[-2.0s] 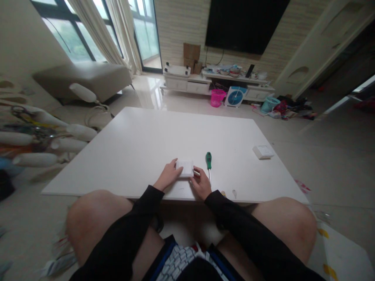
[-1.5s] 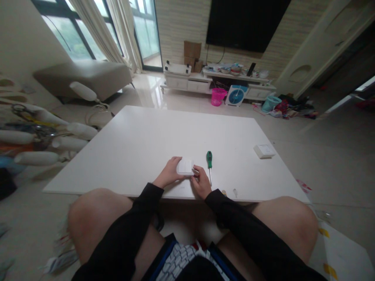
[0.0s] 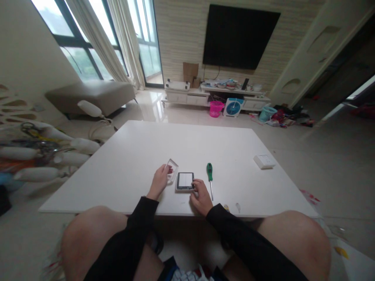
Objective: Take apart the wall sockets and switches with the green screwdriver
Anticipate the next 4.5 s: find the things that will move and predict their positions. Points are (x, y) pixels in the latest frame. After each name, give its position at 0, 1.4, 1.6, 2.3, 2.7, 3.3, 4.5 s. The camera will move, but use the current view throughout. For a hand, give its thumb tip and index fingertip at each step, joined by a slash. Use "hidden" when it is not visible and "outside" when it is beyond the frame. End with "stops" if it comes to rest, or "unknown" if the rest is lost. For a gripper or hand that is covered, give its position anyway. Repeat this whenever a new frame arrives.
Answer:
white square switch cover frame: (171, 171) (169, 180) stops
left hand: (169, 166)/(172, 169) (168, 178)/(164, 177) (170, 176)/(166, 171) (186, 189)/(186, 176) (188, 190)/(187, 176) (190, 190)/(191, 175) (192, 197)/(191, 178)
right hand: (194, 195)/(190, 185) (193, 195)/(189, 186) (193, 195)/(189, 186) (193, 196)/(189, 187) (193, 196)/(189, 187) (193, 196)/(189, 186) (212, 169)/(214, 167)

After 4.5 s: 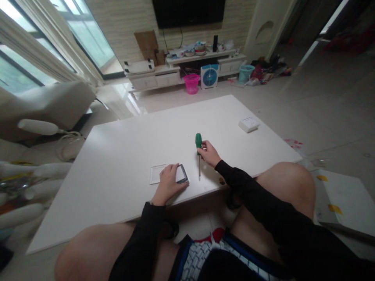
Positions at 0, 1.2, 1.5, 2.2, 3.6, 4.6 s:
green screwdriver: (199, 151) (198, 155) (197, 156) (198, 157) (197, 156) (194, 158)

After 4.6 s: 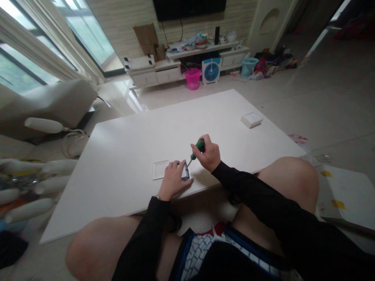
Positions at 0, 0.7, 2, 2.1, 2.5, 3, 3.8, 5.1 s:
green screwdriver: (196, 153) (206, 153) (204, 152) (204, 152) (206, 154) (199, 154) (208, 156) (208, 157)
right hand: (192, 144)/(200, 144) (210, 141)/(215, 146) (207, 140)/(213, 144) (209, 140)/(214, 144) (211, 142)/(215, 148) (199, 144)/(206, 146) (216, 145)/(219, 152) (216, 146)/(219, 153)

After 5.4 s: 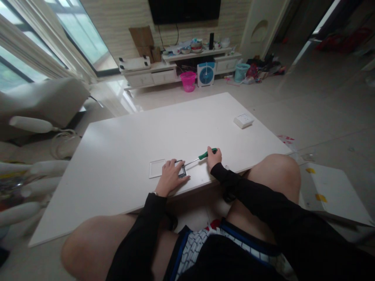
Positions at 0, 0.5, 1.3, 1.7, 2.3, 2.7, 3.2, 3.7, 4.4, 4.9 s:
green screwdriver: (203, 156) (203, 156) (187, 152) (190, 150) (203, 158) (204, 157) (201, 147) (198, 154) stops
small white switch rocker button: hidden hidden (181, 168) (181, 167) (181, 168) (181, 168) (158, 159) (161, 160) (158, 162) (138, 156)
left hand: (188, 176)/(184, 163) (188, 176)/(182, 166) (189, 175)/(182, 164) (188, 176)/(181, 160) (189, 175)/(183, 161) (190, 174)/(185, 165) (162, 159)/(159, 156) (157, 156)/(160, 154) (160, 160)/(154, 155) (143, 153)/(137, 150)
right hand: (208, 145)/(213, 151) (207, 146)/(210, 151) (184, 152)/(190, 146) (190, 151)/(193, 147) (200, 158)/(206, 158) (202, 155)/(209, 157) (204, 147)/(205, 147) (204, 158)/(203, 154) (204, 161)/(203, 158) (203, 163)/(202, 157)

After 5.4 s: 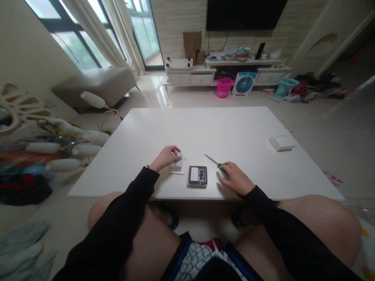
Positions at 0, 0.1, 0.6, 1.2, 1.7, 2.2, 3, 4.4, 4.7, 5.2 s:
green screwdriver: (219, 165) (222, 166) (222, 166) (222, 166) (222, 166) (222, 166) (222, 166) (222, 166) (222, 167) (234, 157)
left hand: (181, 159)/(180, 155) (182, 163)/(181, 158) (183, 164)/(183, 159) (183, 163)/(183, 159) (197, 179)/(199, 171) (196, 181)/(200, 171) (187, 175)/(196, 170) (200, 183)/(204, 166) (200, 188)/(208, 171) (204, 186)/(203, 173)
right hand: (221, 178)/(218, 171) (218, 186)/(213, 176) (217, 193)/(211, 183) (216, 192)/(211, 183) (216, 191)/(211, 183) (215, 190)/(210, 182) (214, 190)/(210, 182) (217, 179)/(211, 167) (227, 175)/(227, 168) (234, 159)/(236, 154)

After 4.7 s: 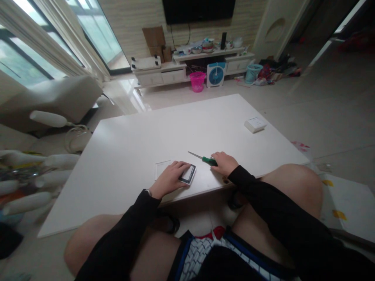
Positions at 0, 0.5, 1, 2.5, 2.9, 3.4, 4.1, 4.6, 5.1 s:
green screwdriver: (206, 160) (212, 148) (214, 153) (211, 158) (212, 161) (204, 156) (208, 159) (200, 153) (209, 160)
left hand: (189, 185)/(193, 167) (192, 183)/(189, 170) (193, 184)/(188, 170) (194, 180)/(190, 167) stops
right hand: (213, 166)/(212, 160) (213, 149)/(215, 144) (217, 145)/(220, 143) (213, 149)/(221, 150) (214, 151)/(223, 155) (205, 148)/(214, 148) (212, 148)/(221, 151) (202, 144)/(210, 143) (212, 150)/(221, 154)

